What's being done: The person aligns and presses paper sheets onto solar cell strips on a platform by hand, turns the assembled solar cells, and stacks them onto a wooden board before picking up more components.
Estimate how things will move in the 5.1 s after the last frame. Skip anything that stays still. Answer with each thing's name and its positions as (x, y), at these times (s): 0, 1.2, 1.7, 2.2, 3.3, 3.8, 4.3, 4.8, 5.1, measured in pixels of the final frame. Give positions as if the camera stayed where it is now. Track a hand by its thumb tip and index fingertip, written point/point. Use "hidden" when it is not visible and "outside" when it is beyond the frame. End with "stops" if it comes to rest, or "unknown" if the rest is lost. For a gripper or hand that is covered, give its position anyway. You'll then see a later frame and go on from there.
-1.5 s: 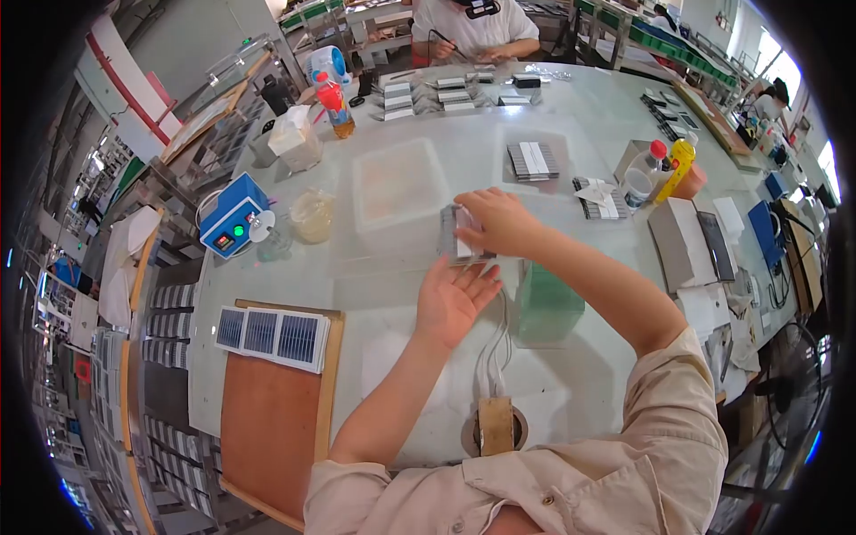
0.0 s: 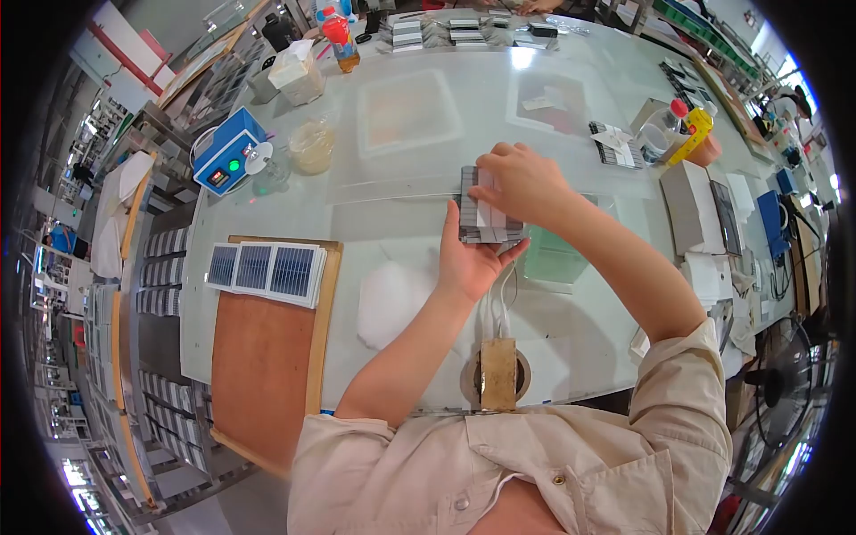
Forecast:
stack of grey solar cell strips with white tape: (490, 207) (573, 349) (615, 309) (603, 310) (595, 297) (589, 309) (604, 325) stops
left hand: (452, 199)/(491, 194) (570, 366)/(583, 344) (548, 363)/(556, 338) (439, 354)/(464, 322) (427, 352)/(450, 331) unknown
right hand: (480, 189)/(489, 169) (592, 351)/(575, 335) (629, 311)/(621, 299) (614, 309)/(613, 306) (585, 316)/(603, 281) (581, 328)/(601, 292) (629, 268)/(642, 249) (617, 149)/(618, 137) (615, 149)/(614, 146)

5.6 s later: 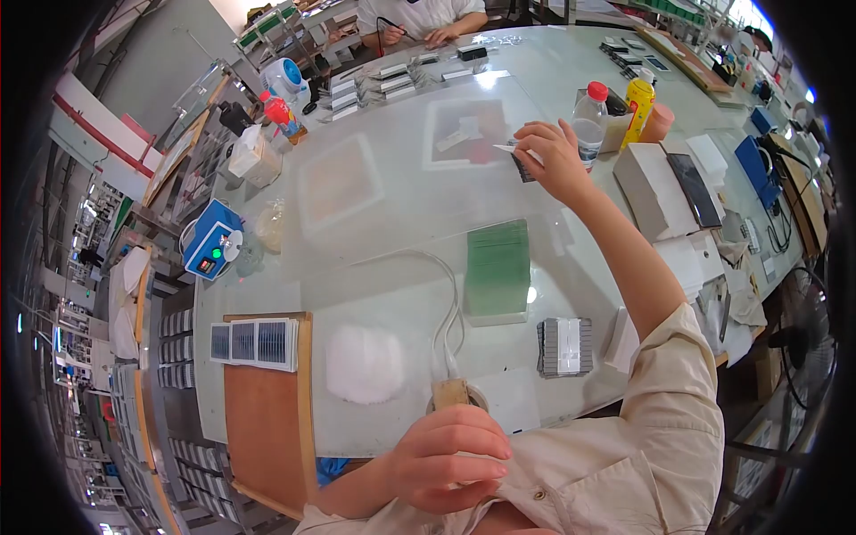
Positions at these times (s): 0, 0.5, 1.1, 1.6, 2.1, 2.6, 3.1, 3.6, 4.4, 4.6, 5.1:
white paper scrap: (507, 147) (471, 181) stops
clear glass plate: hidden hidden hidden hidden hidden hidden hidden (484, 264) (449, 406) (450, 406) (435, 402)
translucent film sheet: hidden hidden hidden hidden hidden hidden hidden (359, 358) (374, 370) (390, 394) (449, 442)
left hand: (496, 469)/(502, 465) (478, 461)/(478, 454) (457, 449)/(458, 440) (460, 449)/(461, 438) (465, 447)/(465, 438) unknown
right hand: (522, 152)/(522, 151) (523, 128)/(526, 113) (534, 159)/(530, 147) (542, 161)/(528, 151) (559, 171)/(536, 158) (545, 193)/(528, 138) (545, 192)/(524, 139) (496, 281)/(491, 266) (453, 409)/(437, 390) (454, 405)/(439, 385) (443, 431)/(444, 423)

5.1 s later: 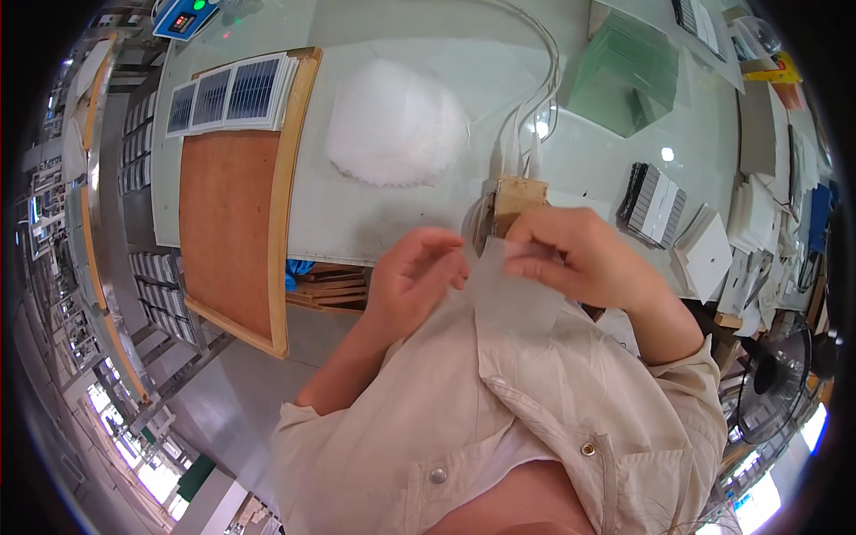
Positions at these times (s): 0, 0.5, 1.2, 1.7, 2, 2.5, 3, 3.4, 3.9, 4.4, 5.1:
translucent film sheet: (516, 284) (509, 247) (511, 243) (513, 251) (515, 247) (516, 250) (513, 244) (511, 239) hidden hidden hidden
striped solar cell sheet with white tape: (701, 23) (701, 23) (701, 23) (701, 23) (701, 22) (710, 18) (706, 20) (570, 210) (514, 242) stops
left hand: (454, 254)/(460, 245) (458, 262)/(464, 250) (472, 273)/(467, 255) (467, 275)/(471, 248) stops
right hand: (519, 265)/(524, 252) (518, 231)/(523, 218) (521, 227)/(522, 204) (624, 157)/(635, 112) unknown

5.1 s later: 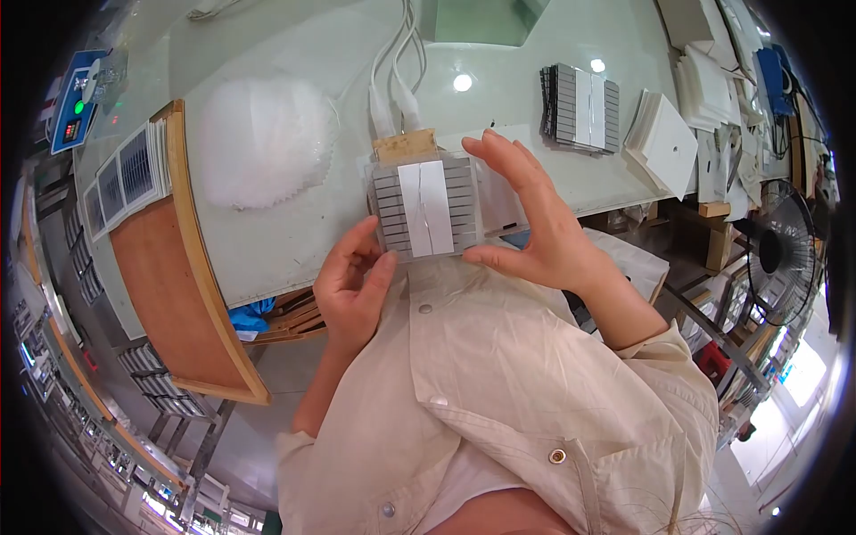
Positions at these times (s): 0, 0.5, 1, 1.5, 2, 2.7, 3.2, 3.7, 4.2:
left hand: (392, 258)/(372, 217) (392, 257)/(373, 217) (393, 257)/(372, 217) (394, 259)/(375, 217) (403, 255)/(411, 233) (412, 247)/(415, 224) (409, 251)/(419, 238) stops
right hand: (476, 249)/(488, 136) (477, 247)/(486, 138) (486, 261)/(475, 206) (442, 262)/(432, 194) (440, 267)/(432, 204) (434, 260)/(434, 196) unknown

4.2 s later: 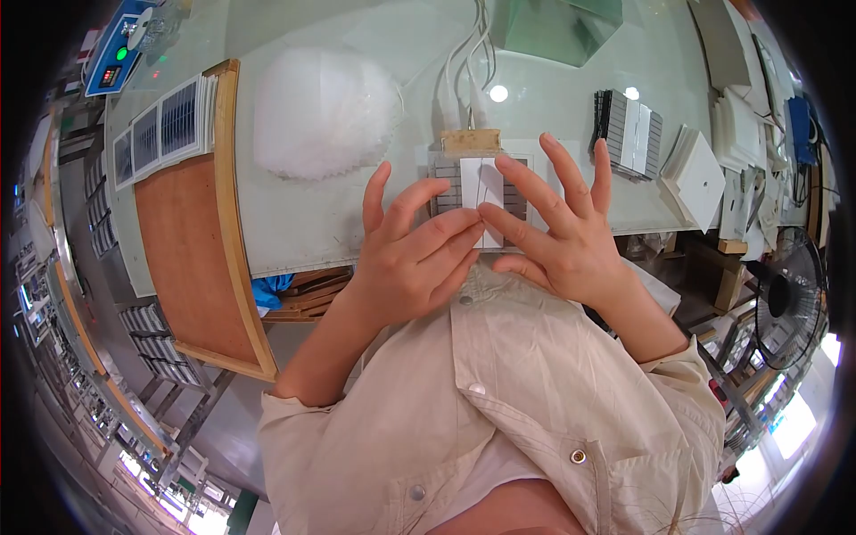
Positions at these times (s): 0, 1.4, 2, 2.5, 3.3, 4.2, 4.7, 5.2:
white square backing sheet with hole: (697, 178) (697, 177) (699, 182) (763, 263) (517, 260) (481, 210) stops
left hand: (461, 247)/(475, 226) (431, 264)/(443, 254) (424, 257)/(433, 248) (492, 283)/(511, 236) (456, 302)/(460, 295) (435, 253)/(423, 250) (429, 252)/(417, 233) (485, 261)/(494, 214)
right hand: (496, 264)/(496, 207) (698, 206)/(726, 161) (697, 223)/(713, 176) (748, 235)/(754, 224) (542, 264)/(565, 209) (514, 169)/(524, 153) (512, 168)/(523, 153) (513, 167)/(523, 146)

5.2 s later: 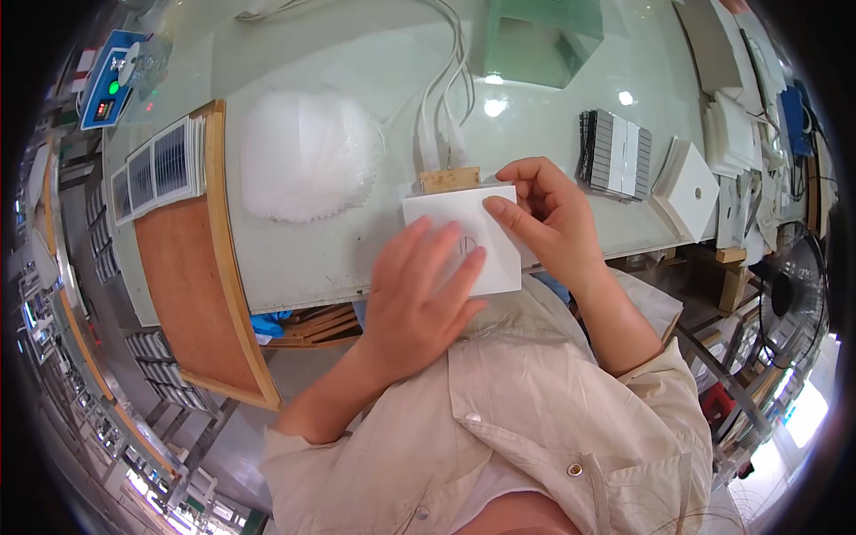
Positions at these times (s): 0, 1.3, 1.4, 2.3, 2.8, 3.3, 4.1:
striped solar cell sheet with white tape: hidden hidden hidden (388, 300) (433, 290) (444, 298) (463, 333)
left hand: (470, 298)/(475, 255) (421, 288)/(404, 266) (419, 288)/(402, 262) (325, 319)/(371, 251) (319, 267)/(395, 204) (328, 266)/(401, 209) (363, 287)/(458, 251)
right hand: (495, 204)/(504, 181) (505, 194)/(521, 185) (506, 193)/(519, 184) (453, 209)/(439, 206) (521, 262)/(506, 263) (535, 255)/(513, 274) (539, 247)/(526, 270)

